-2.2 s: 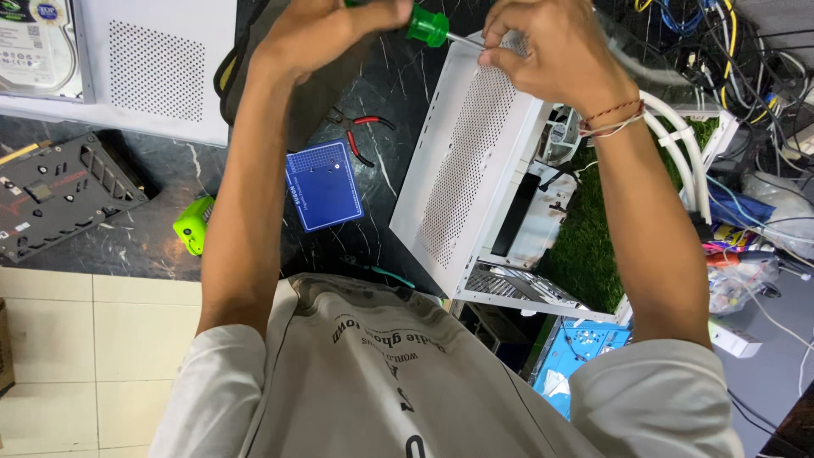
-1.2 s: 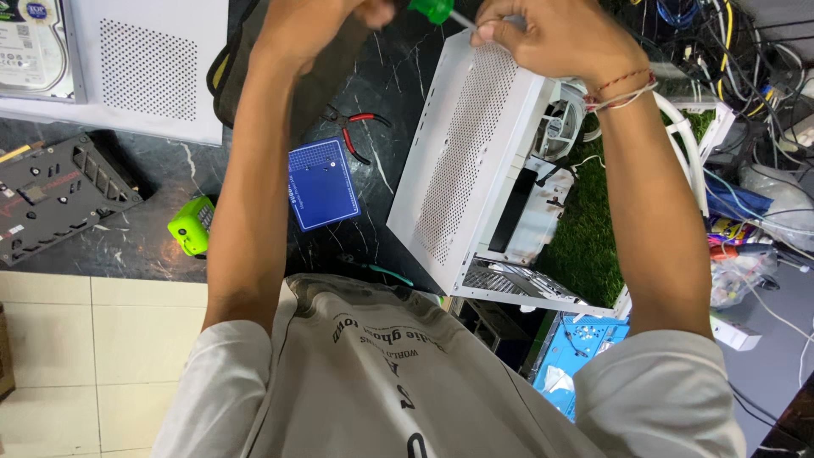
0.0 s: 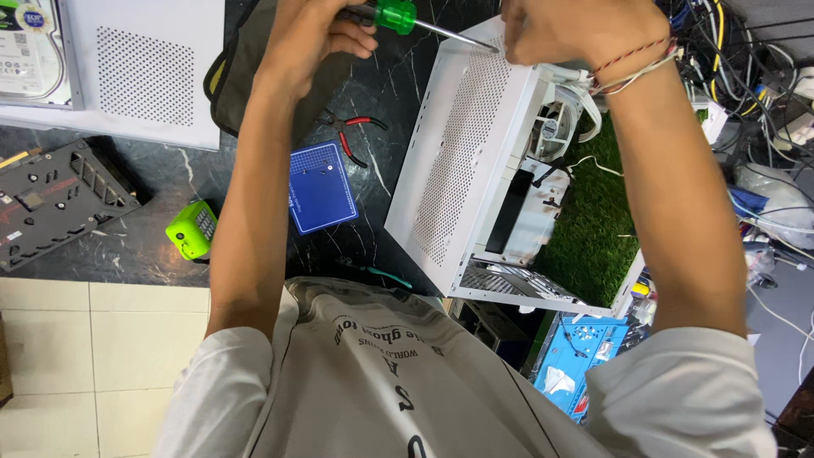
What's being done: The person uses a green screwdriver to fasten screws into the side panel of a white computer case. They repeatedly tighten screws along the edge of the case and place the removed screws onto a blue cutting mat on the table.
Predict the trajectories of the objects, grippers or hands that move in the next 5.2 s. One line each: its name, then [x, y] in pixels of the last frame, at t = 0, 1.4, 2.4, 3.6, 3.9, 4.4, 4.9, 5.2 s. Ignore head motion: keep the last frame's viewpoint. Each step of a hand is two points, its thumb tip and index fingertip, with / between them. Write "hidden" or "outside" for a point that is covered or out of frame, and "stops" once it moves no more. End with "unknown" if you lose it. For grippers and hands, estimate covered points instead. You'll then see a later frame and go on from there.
green-handled screwdriver: [397, 15] [381, 41] [403, 21] [415, 18] stops
left hand: outside/[366, 5] [353, 19]/outside [373, 3]/outside outside outside outside [389, 3]/outside outside/[371, 2]
right hand: [526, 34]/[522, 35] [529, 58]/[520, 55] [517, 39]/[518, 39] [511, 43]/[513, 49] [508, 40]/[509, 48] [502, 48]/[503, 48] [494, 60]/[505, 52] [503, 42]/[495, 60]

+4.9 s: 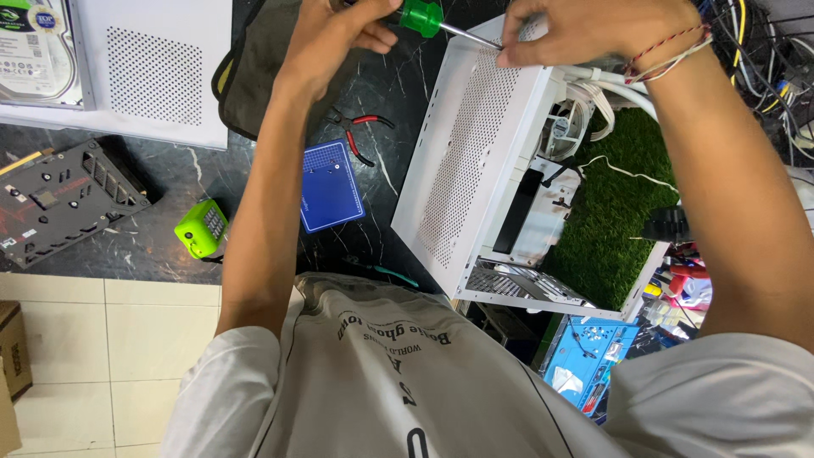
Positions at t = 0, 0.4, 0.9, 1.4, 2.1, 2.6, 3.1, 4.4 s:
green-handled screwdriver: [422, 18] [422, 15] [420, 15] [416, 15] [417, 12] [392, 9] [301, 84] [368, 114]
small metal screw: hidden hidden [520, 56] [520, 54] [518, 56] hidden hidden [443, 142]
left hand: [395, 2]/outside outside outside outside outside/[365, 17] outside/[341, 10] [255, 26]/[230, 88] [331, 77]/[330, 104]
right hand: [502, 58]/[514, 50] [512, 40]/[503, 59] [584, 39]/[599, 28] [538, 71]/[553, 53] [510, 61]/[526, 37] [510, 29]/[516, 2] [397, 85]/[410, 85] [415, 136]/[421, 137]

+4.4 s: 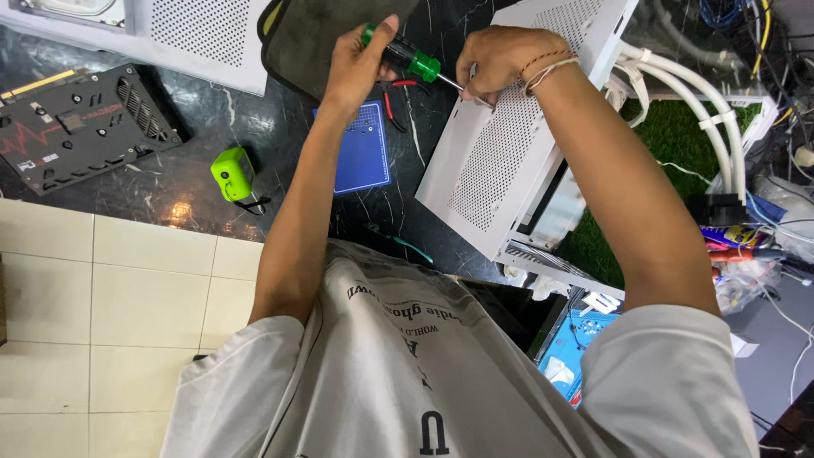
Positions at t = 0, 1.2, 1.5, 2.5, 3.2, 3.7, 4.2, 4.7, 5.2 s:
left hand: [395, 22]/[387, 53] [398, 38]/[388, 57] [401, 45]/[392, 52] [406, 73]/[403, 44] [420, 44]/[399, 42] [422, 51]/[413, 32] [410, 73]/[417, 31] [409, 83]/[410, 60] [403, 80]/[406, 56]
right hand: [466, 97]/[470, 100] [463, 100]/[468, 100] [467, 80]/[462, 68] [565, 136]/[529, 134] [572, 130]/[522, 123] [572, 131]/[528, 121] stops

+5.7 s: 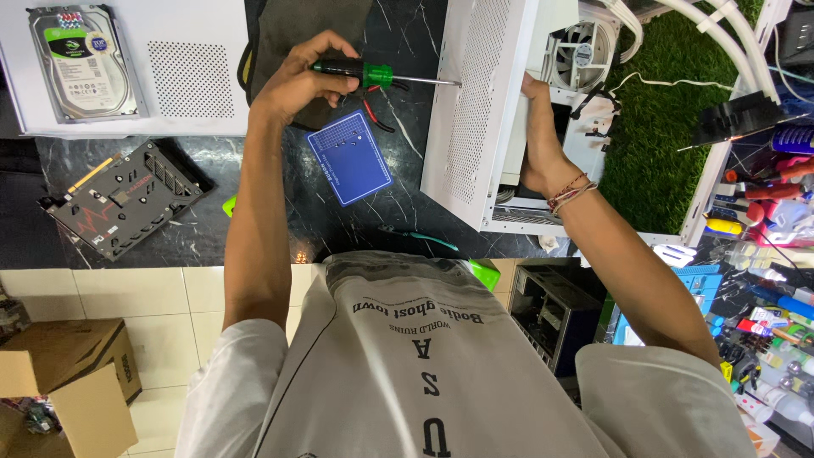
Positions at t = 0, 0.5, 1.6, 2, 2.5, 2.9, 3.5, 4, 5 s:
left hand: [358, 85]/[356, 62] [357, 87]/[354, 63] [358, 89]/[356, 62] [357, 88]/[355, 62] [357, 87]/[356, 62] [360, 95]/[356, 67] [360, 56]/[357, 64] stops

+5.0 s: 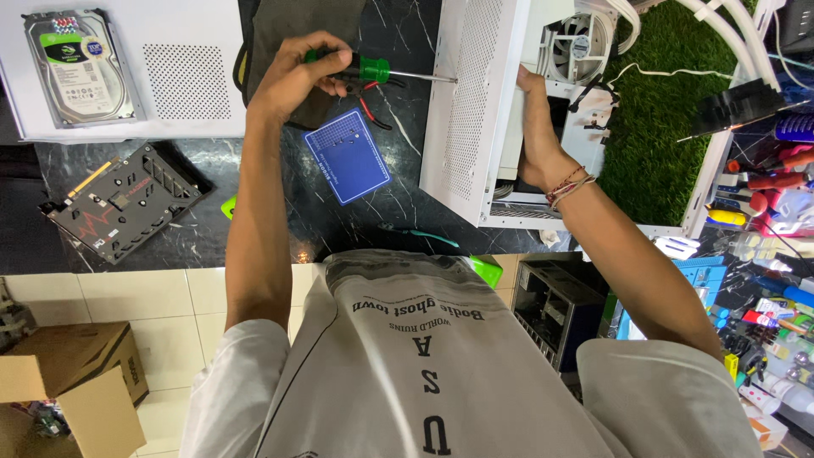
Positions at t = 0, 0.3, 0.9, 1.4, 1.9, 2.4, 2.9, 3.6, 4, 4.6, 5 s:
left hand: [351, 57]/[353, 60] [351, 58]/[353, 62] [350, 57]/[350, 62] [344, 56]/[345, 60] [345, 55]/[346, 59] [344, 57]/[347, 61] [344, 44]/[335, 61] [339, 54]/[340, 44] [345, 43]/[340, 61] [339, 21]/[339, 48] [341, 36]/[336, 49]

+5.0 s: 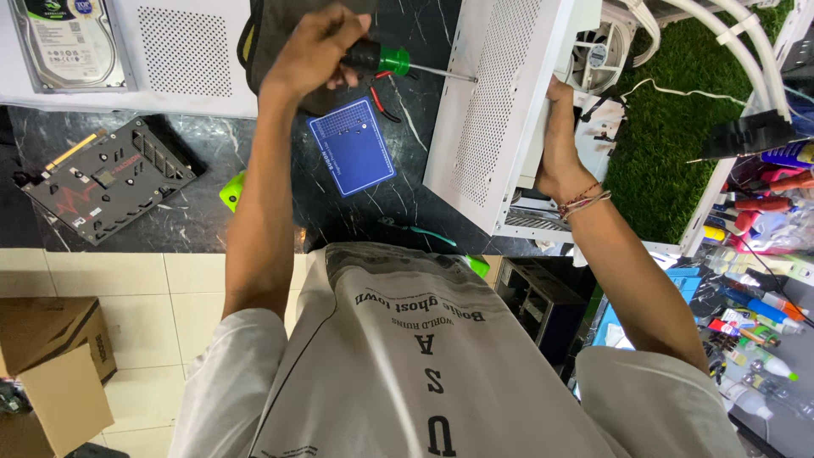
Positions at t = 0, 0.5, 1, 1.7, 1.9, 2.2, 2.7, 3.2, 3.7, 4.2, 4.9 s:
green-handled screwdriver: [394, 61] [398, 54] [395, 57] [394, 54] [398, 54] [396, 60] [362, 59] [374, 64] [368, 53] stops
left hand: [370, 21]/[361, 34] [363, 12]/[362, 46] [364, 22]/[359, 42] [367, 12]/[353, 27] [373, 35]/[364, 30] [367, 20]/[356, 64] [334, 44]/[320, 68] [363, 94]/[341, 74] [392, 154]/[398, 140] [377, 148]/[382, 133] [525, 136]/[524, 116]
right hand: [551, 79]/[503, 82] [551, 79]/[503, 82] [552, 77]/[506, 81] [551, 77]/[503, 81] [552, 79]/[501, 84] [552, 79]/[511, 80] [554, 78]/[515, 78] [553, 79]/[513, 78] [553, 82]/[521, 81] [557, 87]/[523, 80] [581, 87]/[526, 84]

